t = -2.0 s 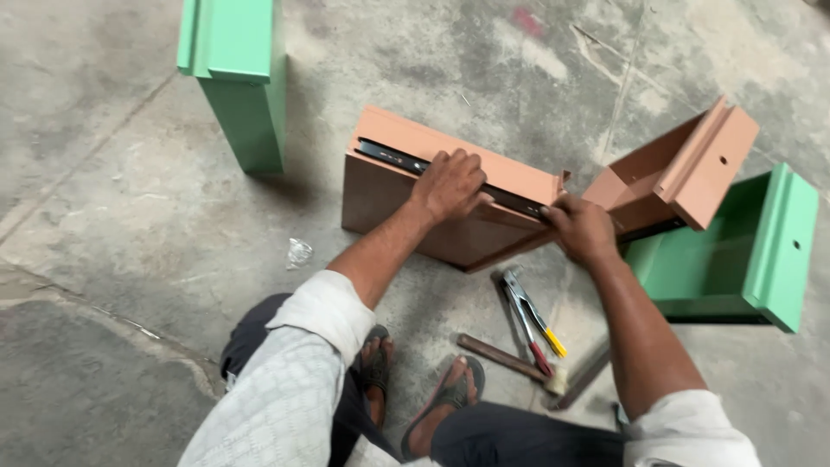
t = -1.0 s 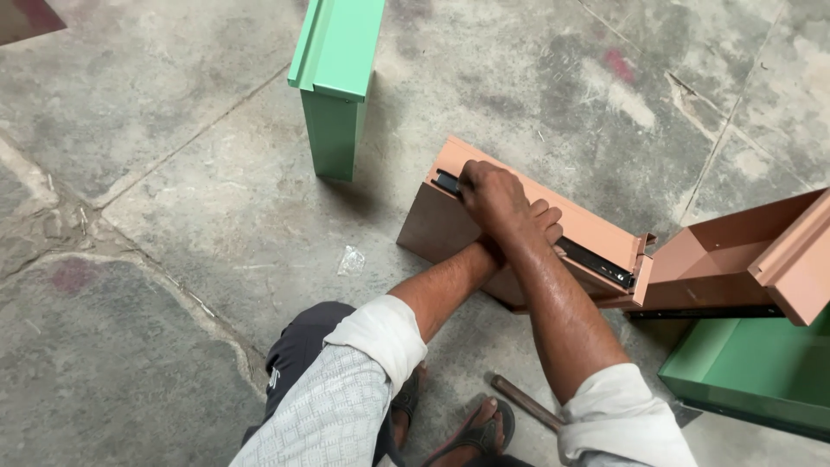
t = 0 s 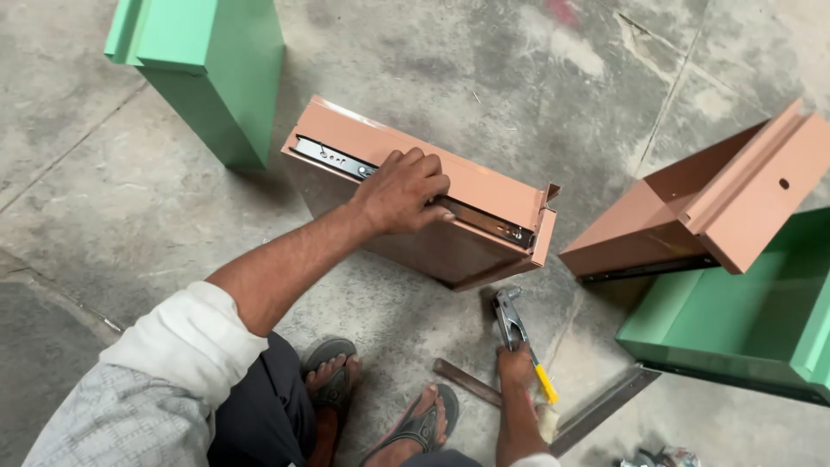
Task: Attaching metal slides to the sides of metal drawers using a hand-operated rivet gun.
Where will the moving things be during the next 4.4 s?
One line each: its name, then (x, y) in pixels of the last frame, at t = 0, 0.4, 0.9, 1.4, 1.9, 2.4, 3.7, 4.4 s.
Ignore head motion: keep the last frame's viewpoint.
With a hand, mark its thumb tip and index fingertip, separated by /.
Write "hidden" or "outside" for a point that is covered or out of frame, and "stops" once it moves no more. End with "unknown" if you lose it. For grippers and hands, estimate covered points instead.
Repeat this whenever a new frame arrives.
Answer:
rivet gun with red and yellow handles: (519, 340) (566, 292) (531, 292) (517, 291) (507, 290) (487, 294) (479, 302) (488, 309)
black metal drawer slide: (412, 192) (352, 176) (328, 176) (325, 173) (324, 174) (323, 173) (296, 151) (296, 151)
left hand: (448, 219)/(436, 191) (456, 221)/(469, 208) (457, 215)/(473, 212) (458, 212)/(474, 212) (461, 214)/(475, 212) (454, 204)/(471, 187) (465, 339)/(502, 413) (496, 357)/(521, 413)
right hand: (499, 345)/(518, 340) (572, 312)/(581, 305) (559, 291)/(581, 249) (551, 291)/(573, 252) (540, 291)/(564, 251) (529, 282)/(537, 242) (499, 295)/(503, 301) (498, 311)/(503, 317)

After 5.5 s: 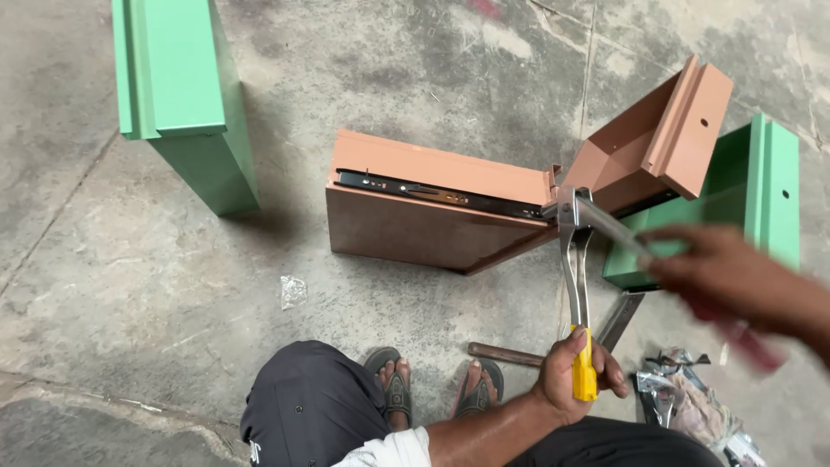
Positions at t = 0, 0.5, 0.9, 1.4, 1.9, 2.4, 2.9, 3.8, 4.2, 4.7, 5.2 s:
rivet gun with red and yellow handles: (607, 272) (613, 294) (597, 288) (604, 263) (600, 297) (580, 295) (531, 204) (456, 214) (451, 216) stops
left hand: (578, 331)/(591, 370) (579, 337)/(628, 382) (571, 332)/(607, 379) (576, 321)/(594, 358) (569, 321)/(611, 360) (560, 316)/(607, 357) (494, 251)/(505, 281) (453, 260)/(491, 282) stops
right hand: (632, 272)/(637, 240) (605, 288)/(590, 298) (581, 290)/(584, 289) (646, 232)/(646, 249) (587, 281)/(570, 287) (558, 284)/(569, 282) (549, 206)/(554, 195) (460, 209)/(459, 171) (448, 213)/(449, 174) stops

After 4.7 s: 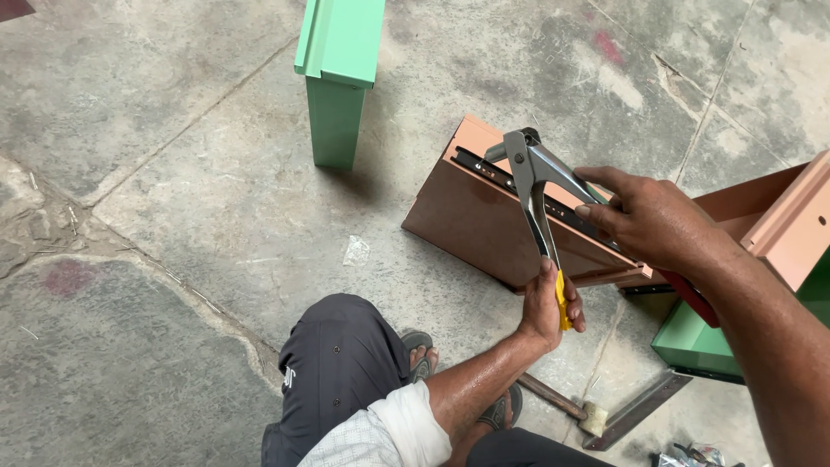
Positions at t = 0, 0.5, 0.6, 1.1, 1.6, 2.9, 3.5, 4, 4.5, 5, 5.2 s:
rivet gun with red and yellow handles: (560, 218) (559, 218) (559, 217) (563, 216) (559, 216) (548, 223) (561, 242) (581, 231) (563, 239) (575, 232) (568, 235)
left hand: (540, 261)/(569, 294) (540, 262)/(569, 294) (540, 262)/(570, 295) (542, 261)/(575, 294) (540, 261)/(572, 293) (567, 270)/(572, 299) (546, 265)/(625, 291) (557, 275)/(583, 310) (552, 275)/(617, 287) (555, 273)/(583, 304) (551, 272)/(581, 303)
right hand: (575, 213)/(582, 180) (571, 214)/(579, 177) (570, 215)/(578, 179) (577, 211)/(582, 177) (576, 211)/(577, 177) (547, 202)/(553, 184) (546, 239)/(551, 245) (618, 236)/(614, 222) (541, 238)/(540, 253) (617, 229)/(622, 229) (586, 245)/(589, 213)

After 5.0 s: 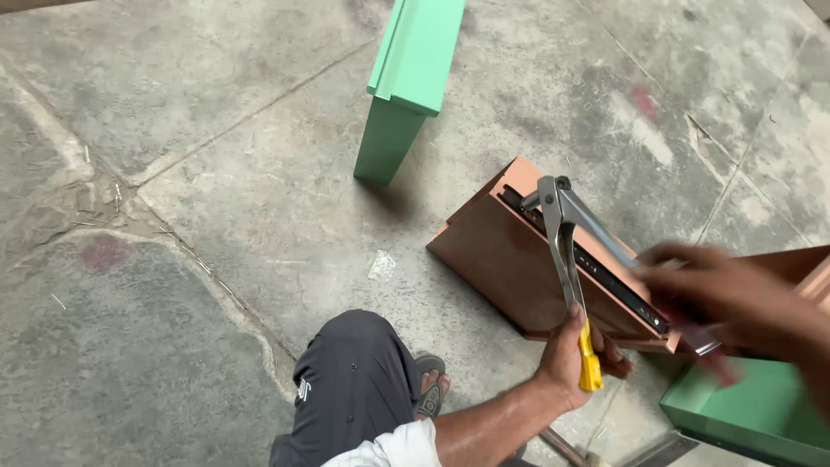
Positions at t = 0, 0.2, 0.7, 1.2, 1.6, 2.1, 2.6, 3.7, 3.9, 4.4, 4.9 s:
rivet gun with red and yellow handles: (594, 270) (586, 272) (588, 279) (570, 276) (581, 273) (591, 271) (579, 282) (585, 288) (574, 288) (589, 280) (591, 294)
left hand: (569, 308)/(595, 342) (565, 306)/(594, 341) (561, 307)/(605, 341) (566, 314)/(618, 338) (566, 301)/(626, 337) (567, 311)/(592, 349) (559, 311)/(575, 345) (548, 307)/(624, 346) (549, 310)/(633, 335) (568, 314)/(591, 350) (552, 313)/(623, 352)
right hand: (638, 272)/(642, 273) (606, 284)/(611, 253) (567, 278)/(570, 302) (548, 277)/(563, 286) (572, 259)/(575, 271) (619, 260)/(624, 281) (603, 283)/(607, 268) (572, 283)/(566, 293) (558, 288)/(566, 288) (597, 244)/(611, 253) (579, 279)/(563, 287)

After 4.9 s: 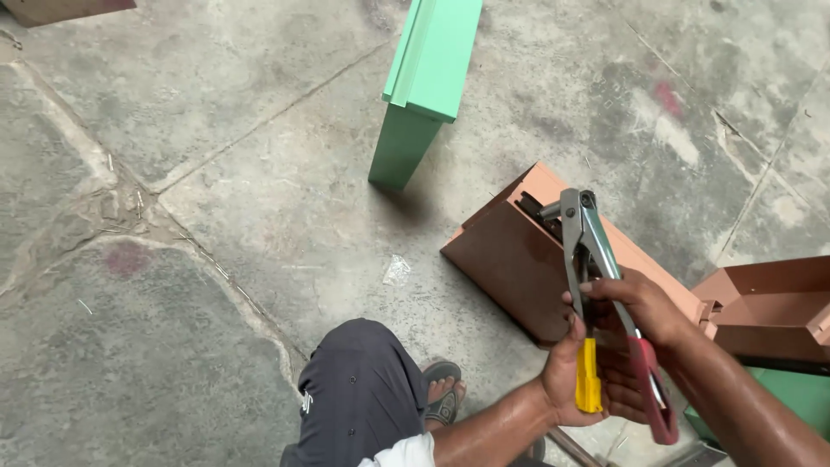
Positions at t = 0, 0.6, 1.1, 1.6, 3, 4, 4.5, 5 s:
salmon-pink metal drawer: (558, 265) (558, 265) (558, 265) (562, 290) (526, 294) (614, 279) (641, 314) (641, 314)
rivet gun with red and yellow handles: (600, 301) (581, 292) (600, 254) (607, 207) (483, 215) (474, 206) (559, 236) (558, 323)
black metal drawer slide: (550, 224) (550, 224) (550, 224) (571, 271) hidden hidden hidden hidden
left hand: (560, 320)/(634, 362) (573, 309)/(600, 358) (564, 289)/(563, 317) (589, 259)/(564, 283) (483, 238)/(477, 239) (482, 218)/(491, 220) (529, 281)/(529, 276) (519, 355)/(515, 348)
right hand: (587, 285)/(571, 293) (568, 279)/(570, 272) (632, 253)/(641, 218) (599, 266)/(624, 255) (588, 300)/(587, 304) (639, 330)/(642, 327) (683, 357)/(692, 346) outside

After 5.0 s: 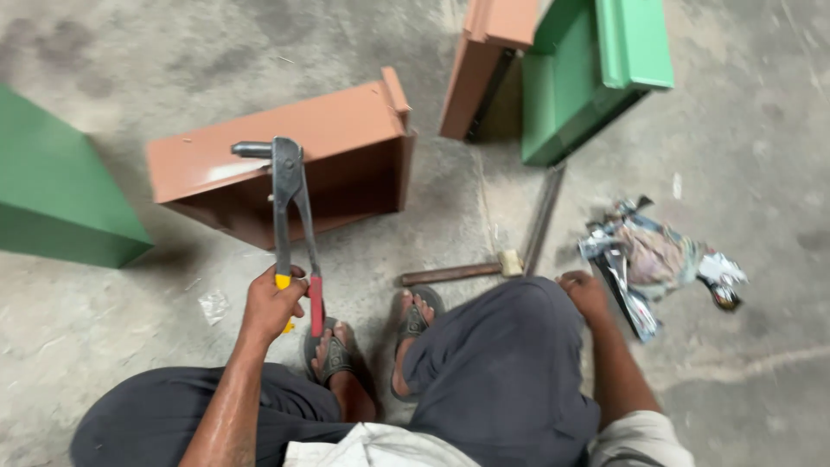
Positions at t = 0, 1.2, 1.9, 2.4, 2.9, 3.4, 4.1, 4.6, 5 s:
rivet gun with red and yellow handles: (294, 231) (336, 327) stops
black metal drawer slide: hidden hidden (231, 119) (276, 143) (294, 140) (293, 155) (300, 150) stops
small silver rivet: hidden hidden hidden hidden hidden (570, 230) (494, 152) (411, 114) hidden
left hand: (302, 280)/(303, 275) (372, 284)/(367, 267) (297, 108)/(278, 91) (327, 139)/(314, 116) (349, 140)/(338, 120) (350, 144)/(343, 127) stops

